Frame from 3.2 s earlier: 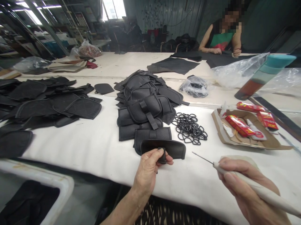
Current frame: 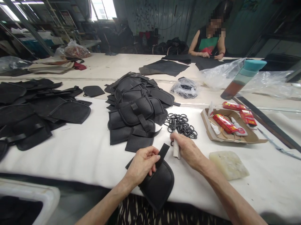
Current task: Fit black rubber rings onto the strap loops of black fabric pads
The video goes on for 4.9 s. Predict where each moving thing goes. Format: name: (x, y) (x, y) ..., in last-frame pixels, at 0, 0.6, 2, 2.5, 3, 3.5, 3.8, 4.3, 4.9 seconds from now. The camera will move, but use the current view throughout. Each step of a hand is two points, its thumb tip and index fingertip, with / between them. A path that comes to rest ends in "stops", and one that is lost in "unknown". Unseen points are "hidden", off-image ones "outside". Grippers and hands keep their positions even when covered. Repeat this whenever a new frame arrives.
white-handled awl: (176, 145) (183, 151) (172, 163) (177, 158) (191, 150) (168, 196) (174, 199) (178, 182) (179, 180)
black fabric pad with strap: (154, 180) (154, 181) (156, 184) (159, 182) (166, 172) (164, 162) (161, 159) stops
black rubber ring: hidden (177, 152) (164, 150) (162, 155) (166, 156) hidden hidden hidden hidden
left hand: (161, 155)/(160, 158) (162, 158)/(162, 160) (159, 158)/(163, 158) (160, 157)/(161, 157) (161, 161)/(161, 162) (165, 159)/(165, 170) (167, 158)/(169, 166) (163, 159)/(168, 169) (167, 169)/(172, 178)
right hand: (177, 143)/(171, 144) (180, 151)/(177, 147) (171, 156)/(165, 157) (168, 154)/(170, 148) (173, 149)/(179, 145) (162, 187)/(163, 203) (169, 185)/(163, 196) (170, 171)/(170, 174) (170, 171)/(173, 174)

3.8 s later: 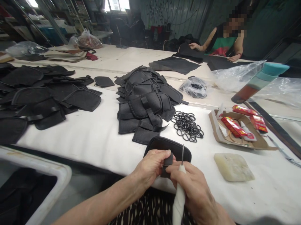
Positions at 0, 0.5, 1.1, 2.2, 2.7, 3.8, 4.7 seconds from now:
white-handled awl: (180, 187) (183, 174) (184, 172) (193, 163) (196, 149) (223, 156) outside
black fabric pad with strap: (168, 152) (167, 153) (167, 154) (166, 156) (168, 155) (169, 148) (171, 139)
black rubber ring: hidden hidden hidden (167, 172) (166, 172) (168, 158) (171, 148)
left hand: (174, 151)/(175, 159) (171, 151)/(174, 162) (173, 161)/(176, 170) (169, 157)/(176, 164) (169, 155)/(172, 162) (171, 146)/(172, 152) (168, 143)/(174, 141)
right hand: (176, 175)/(169, 183) (175, 164)/(176, 166) (175, 163)/(178, 167) (184, 156)/(189, 155) (182, 148)/(188, 147) (205, 146)/(207, 148) (271, 172)/(272, 189)

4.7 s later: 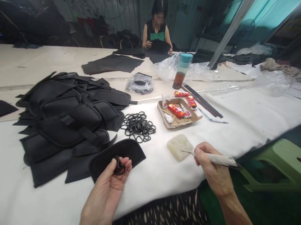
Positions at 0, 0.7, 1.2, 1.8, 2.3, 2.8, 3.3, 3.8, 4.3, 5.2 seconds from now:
white-handled awl: (214, 159) (208, 157) (183, 160) (151, 163) (144, 166) (159, 167) (170, 172) (170, 170) (170, 169) (129, 152)
black fabric pad with strap: (118, 158) (117, 161) (115, 167) (112, 169) (111, 169) (112, 170) (111, 171) (88, 169) hidden hidden
black fabric pad with strap: (87, 159) (87, 159) (87, 159) (87, 159) (87, 159) (87, 159) (87, 159) (87, 159) (87, 159) (112, 197)
black rubber ring: (119, 169) (120, 173) (118, 180) (115, 184) (115, 183) (113, 185) (111, 187) (86, 190) hidden hidden
left hand: (118, 164)/(120, 160) (119, 165)/(122, 163) (117, 168)/(122, 169) (114, 172)/(121, 170) (112, 172)/(120, 171) (111, 170)/(119, 174) (110, 171)/(118, 176) (85, 178)/(88, 177) (39, 146)/(44, 140) (116, 165)/(112, 173)

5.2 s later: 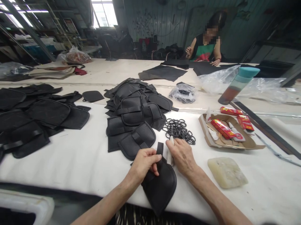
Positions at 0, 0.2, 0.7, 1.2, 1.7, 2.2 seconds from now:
white-handled awl: (171, 150) (170, 152) (171, 148) (187, 159) (180, 166) (177, 176)
black fabric pad with strap: (158, 181) (157, 181) (149, 173) (166, 190) (165, 192) (164, 191)
black rubber ring: hidden hidden hidden (175, 149) (171, 153) (168, 161)
left hand: (162, 156)/(158, 162) (163, 160)/(160, 167) (151, 151)/(149, 156) (169, 163)/(170, 173) (168, 164)/(168, 175) (166, 164)/(168, 174)
right hand: (172, 145)/(170, 149) (170, 145)/(168, 148) (171, 142)/(168, 146) (183, 153)/(180, 151) (179, 159)/(172, 162) (177, 170)/(170, 169)

